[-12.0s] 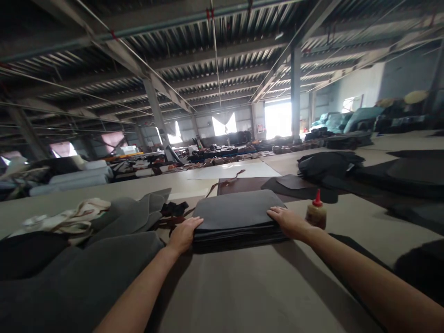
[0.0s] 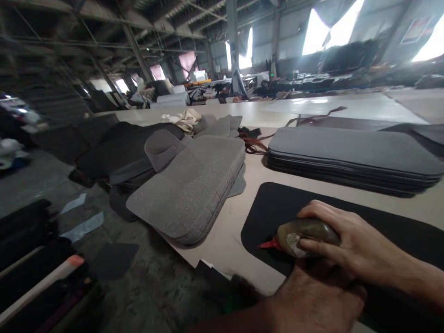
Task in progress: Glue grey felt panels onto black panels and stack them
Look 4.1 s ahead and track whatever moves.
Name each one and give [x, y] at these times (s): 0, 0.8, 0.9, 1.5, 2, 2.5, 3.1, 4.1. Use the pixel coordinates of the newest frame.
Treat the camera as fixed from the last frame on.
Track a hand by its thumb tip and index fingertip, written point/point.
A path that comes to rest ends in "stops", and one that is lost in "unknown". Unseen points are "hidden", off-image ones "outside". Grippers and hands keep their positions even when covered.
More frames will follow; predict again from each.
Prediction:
glue bottle with red nozzle: [302, 238] [279, 214] [280, 206] [288, 174] [325, 175] outside outside hidden
left hand: outside/[367, 288] outside/[367, 291] outside/[366, 292] [360, 313]/[354, 297] outside/[366, 291] outside/[357, 285] [305, 236]/[303, 220] [300, 229]/[285, 205]
right hand: [299, 238]/[300, 225] [278, 213]/[281, 204] [278, 206]/[281, 197] [287, 172]/[291, 167] [325, 173]/[329, 166] outside outside unknown

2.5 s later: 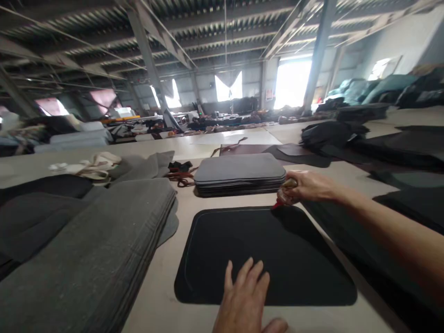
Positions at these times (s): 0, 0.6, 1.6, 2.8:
glue bottle with red nozzle: [289, 191] [322, 195] [422, 290] [220, 264]
left hand: [286, 328]/[271, 277] [231, 255]/[230, 239] [229, 249]/[218, 230] [217, 233]/[218, 227]
right hand: [288, 191]/[289, 186] [322, 195]/[325, 189] [428, 299]/[415, 272] [220, 270]/[218, 250]

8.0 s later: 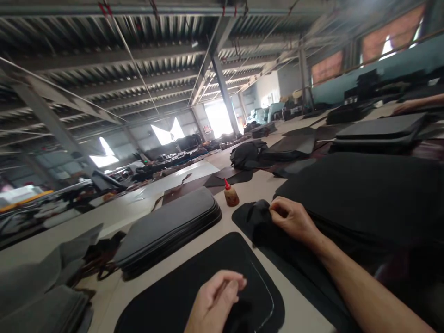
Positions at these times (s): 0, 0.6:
black fabric strip: [265, 222] [263, 238]
right hand: [273, 211]/[273, 216] [282, 245]/[284, 253]

